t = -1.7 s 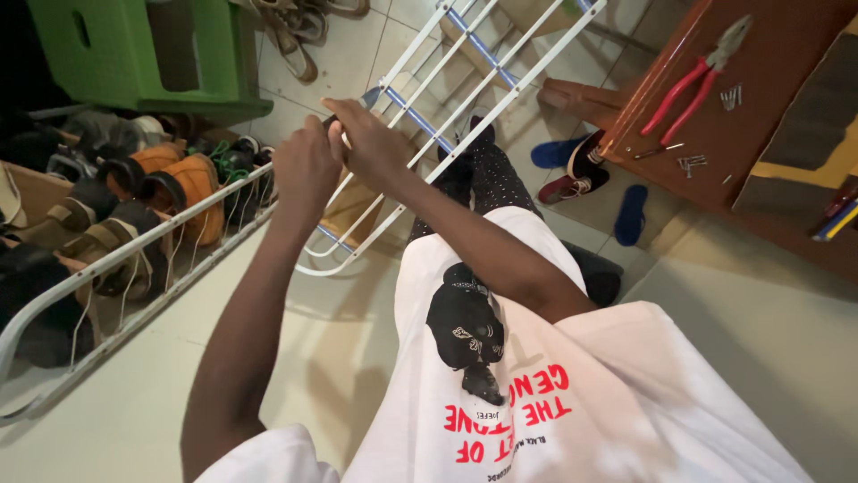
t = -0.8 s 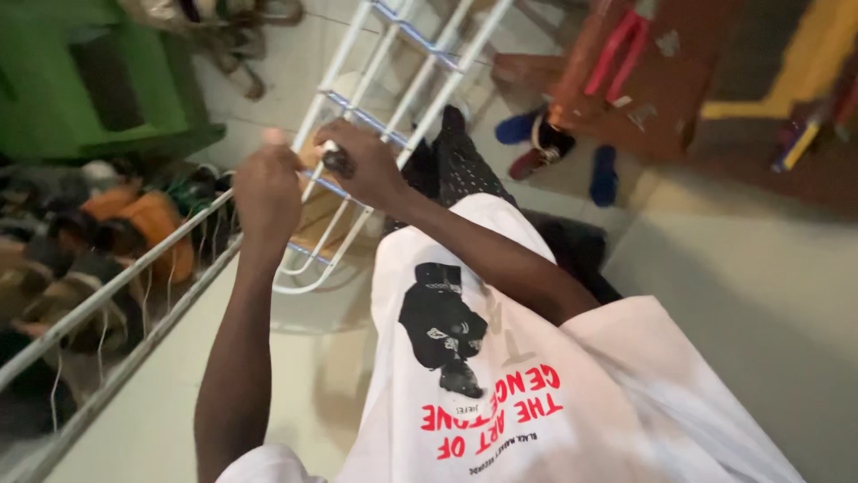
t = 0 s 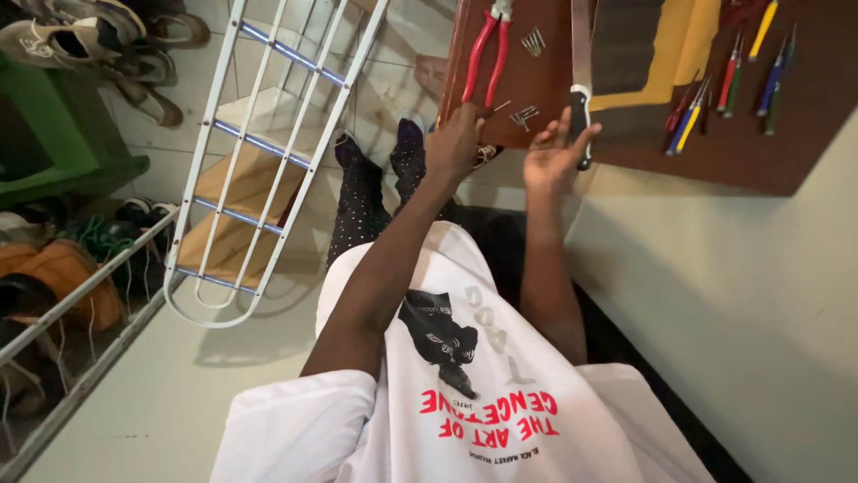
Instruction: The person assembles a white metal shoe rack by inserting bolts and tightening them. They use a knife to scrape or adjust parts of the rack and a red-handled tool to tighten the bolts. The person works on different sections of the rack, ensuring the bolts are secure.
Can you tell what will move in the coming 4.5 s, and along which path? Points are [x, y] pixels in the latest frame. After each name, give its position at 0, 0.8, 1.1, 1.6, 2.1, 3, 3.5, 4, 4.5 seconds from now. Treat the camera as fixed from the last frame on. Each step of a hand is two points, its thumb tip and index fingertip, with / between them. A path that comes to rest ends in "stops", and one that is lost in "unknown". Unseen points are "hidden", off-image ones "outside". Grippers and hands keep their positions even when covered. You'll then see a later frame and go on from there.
knife with black and white handle: [581, 70] [631, 11] hidden hidden hidden hidden hidden hidden hidden
small red-handled screwdriver: [489, 114] [208, 197] [60, 164] [43, 147] [41, 136] [52, 130] [90, 128] [77, 111] [78, 113]
left hand: [481, 123]/[477, 115] [265, 163]/[267, 161] [141, 176]/[144, 171] [134, 168]/[129, 162] [127, 166]/[127, 162] [135, 154]/[116, 155] [152, 175]/[142, 172] [135, 160]/[122, 159] [137, 154]/[125, 159]
right hand: [596, 131]/[568, 118] [677, 76]/[640, 79] [298, 179]/[298, 163] [149, 157]/[138, 164] [147, 157]/[139, 164] [172, 150]/[170, 152] [145, 155]/[130, 159] [156, 153]/[148, 163] [151, 148]/[146, 160]

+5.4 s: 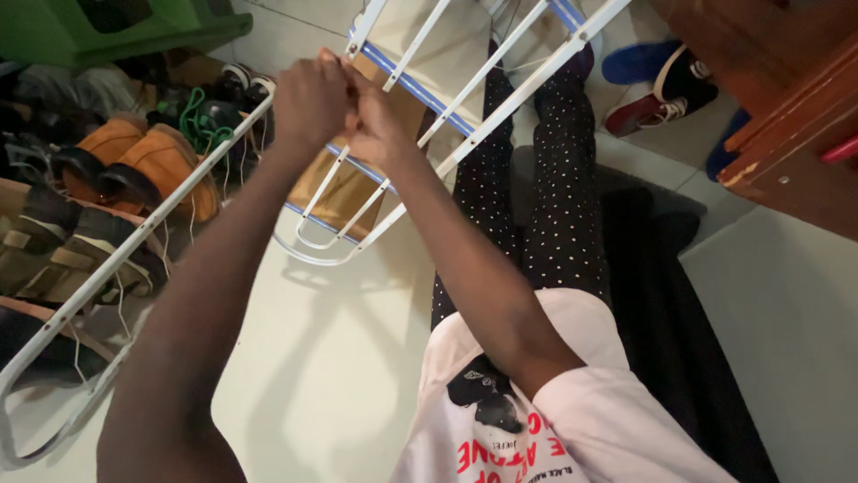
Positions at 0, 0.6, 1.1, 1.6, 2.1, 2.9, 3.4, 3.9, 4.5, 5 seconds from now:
white metal shoe rack with blue crossbars: [418, 91] [418, 91] [418, 91] [418, 91] [418, 91] [418, 91] [418, 91] [418, 91] [441, 94] [442, 100]
small red-handled screwdriver: [345, 64] [341, 60] [339, 57] [350, 60] [345, 67] hidden hidden [352, 77] [363, 88] [349, 79]
left hand: [340, 73]/[327, 74] [331, 65]/[320, 78] [337, 73]/[327, 80] [342, 78]/[326, 68] [342, 99]/[330, 101] [356, 86]/[351, 93] [356, 71]/[363, 86] [354, 81]/[345, 56] [389, 58]/[383, 55] [386, 67]/[382, 63]
right hand: [346, 60]/[326, 65] [346, 62]/[331, 67] [342, 61]/[321, 69] [352, 61]/[329, 60] [342, 56]/[336, 74] [347, 64]/[338, 73] [361, 60]/[351, 72] [381, 56]/[401, 76] [447, 126]/[461, 148] [490, 145]/[497, 165]

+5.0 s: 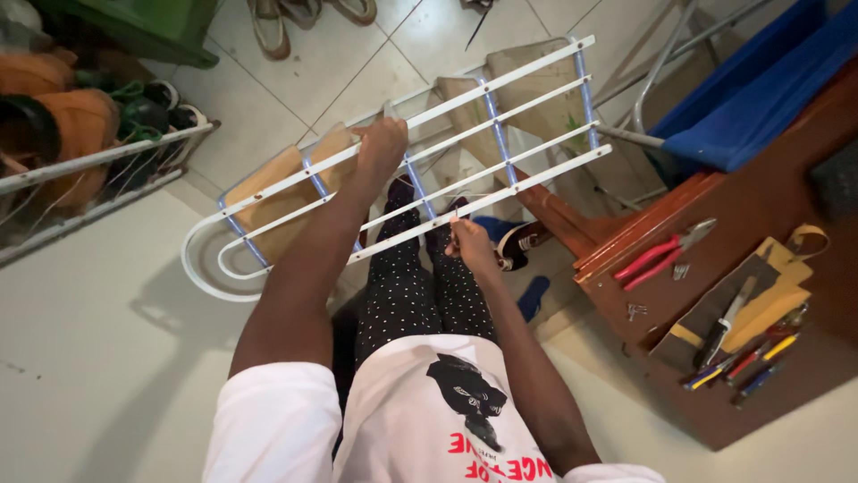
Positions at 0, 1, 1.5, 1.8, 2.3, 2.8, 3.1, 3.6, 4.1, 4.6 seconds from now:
white metal shoe rack with blue crossbars: [417, 181] [428, 176] [442, 201] stops
small red-handled screwdriver: [362, 131] [489, 220] [585, 286] [642, 333] hidden hidden hidden hidden [492, 233] [486, 228]
long silver bolt: [456, 215] [501, 225] [681, 342] [748, 414] [767, 352] [713, 321] [703, 314] stops
left hand: [395, 138]/[392, 135] [428, 150]/[425, 148] [589, 292]/[588, 282] [634, 343]/[645, 322] [546, 332]/[546, 315] [497, 322]/[495, 306] [439, 311]/[436, 295] [464, 294]/[451, 281] [488, 245]/[477, 238] [484, 237]/[475, 231]
right hand: [453, 219]/[452, 236] [480, 230]/[472, 242] [594, 290]/[586, 285] [633, 346]/[629, 342] [684, 297]/[687, 295] [663, 284]/[664, 285] [680, 304]/[667, 297] [538, 287]/[521, 283] [504, 232]/[486, 221] [487, 224]/[475, 214]

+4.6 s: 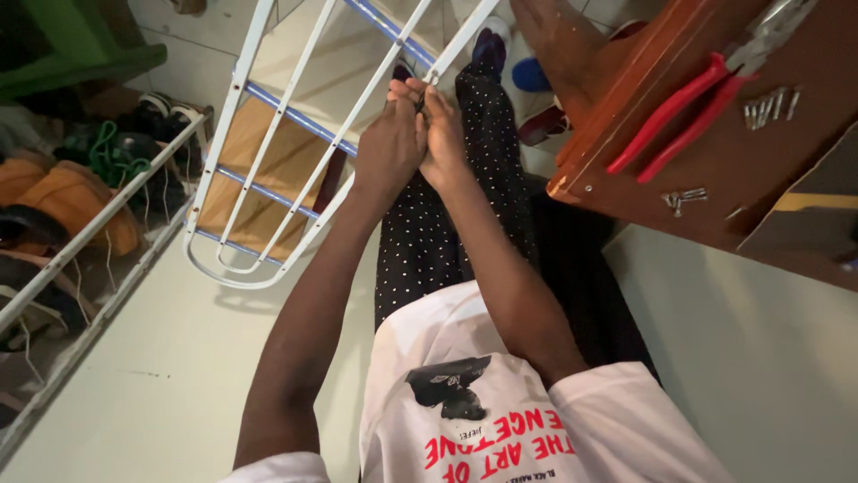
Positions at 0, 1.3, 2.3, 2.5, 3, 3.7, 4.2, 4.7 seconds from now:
small red-handled screwdriver: [421, 102] [406, 108] [399, 112] [399, 114] [398, 119] [400, 120] [395, 115] [400, 120]
left hand: [423, 119]/[408, 115] [414, 121]/[397, 111] [399, 122]/[383, 107] [395, 125]/[386, 124] [382, 147]/[373, 135] [394, 138]/[378, 117] [400, 127]/[387, 128] [389, 141]/[384, 117]
right hand: [432, 87]/[410, 82] [417, 107]/[390, 98] [410, 112]/[389, 96] [406, 110]/[394, 108] [391, 112]/[380, 119] [394, 108]/[381, 109] [403, 112]/[383, 102] [402, 114]/[382, 112]

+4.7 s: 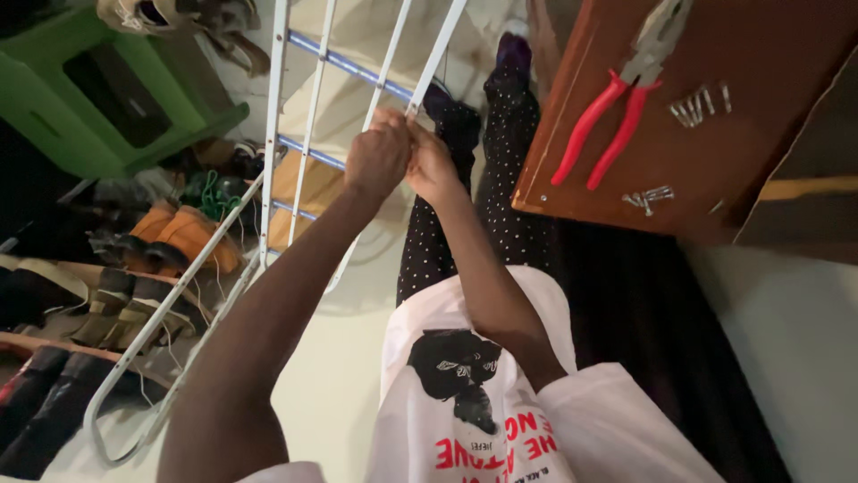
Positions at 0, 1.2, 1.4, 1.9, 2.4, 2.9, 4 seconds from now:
left hand: [397, 144]/[390, 124] [408, 120]/[404, 130] [403, 128]/[396, 121] [396, 132]/[386, 110] [396, 130]/[387, 122] [404, 123]/[397, 123] [396, 138]/[382, 119]
right hand: [410, 117]/[393, 119] [408, 98]/[389, 100] [400, 104]/[389, 110] [414, 110]/[389, 104] [409, 109]/[402, 111] [408, 105]/[393, 109] [400, 107]/[390, 105]

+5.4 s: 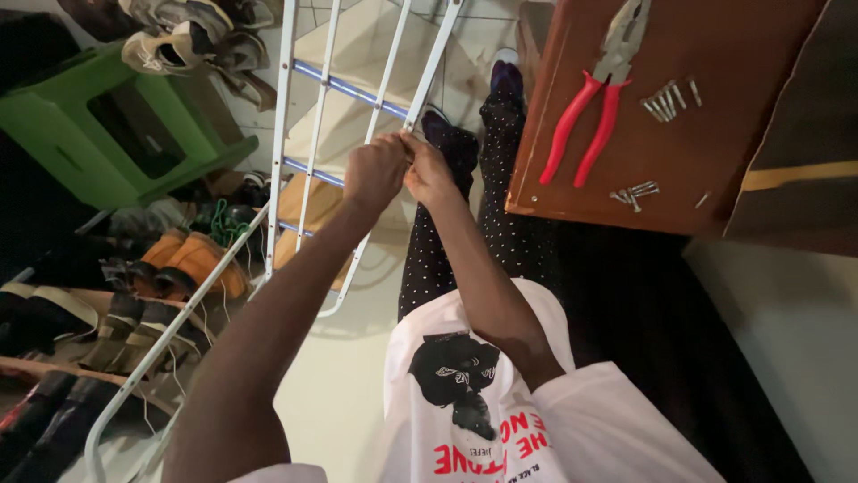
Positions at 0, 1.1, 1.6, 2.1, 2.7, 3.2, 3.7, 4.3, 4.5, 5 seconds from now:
white metal shoe rack with blue crossbars: [327, 177] [327, 177] [327, 177] [327, 177] [327, 177] [327, 177] [327, 177] [327, 177] [348, 178] [297, 231]
left hand: [394, 154]/[389, 147] [406, 141]/[398, 137] [404, 147]/[398, 147] [397, 150]/[393, 147] [403, 156]/[393, 150] [409, 141]/[398, 135] [405, 145]/[398, 135] [407, 145]/[397, 128] [417, 127]/[431, 136] [409, 154]/[399, 152]
right hand: [405, 129]/[398, 133] [407, 122]/[394, 123] [414, 123]/[398, 125] [408, 124]/[398, 130] [403, 126]/[397, 133] [412, 126]/[400, 130] [411, 116]/[402, 127] [416, 113]/[404, 122] [429, 113]/[409, 123] [441, 117]/[458, 114]

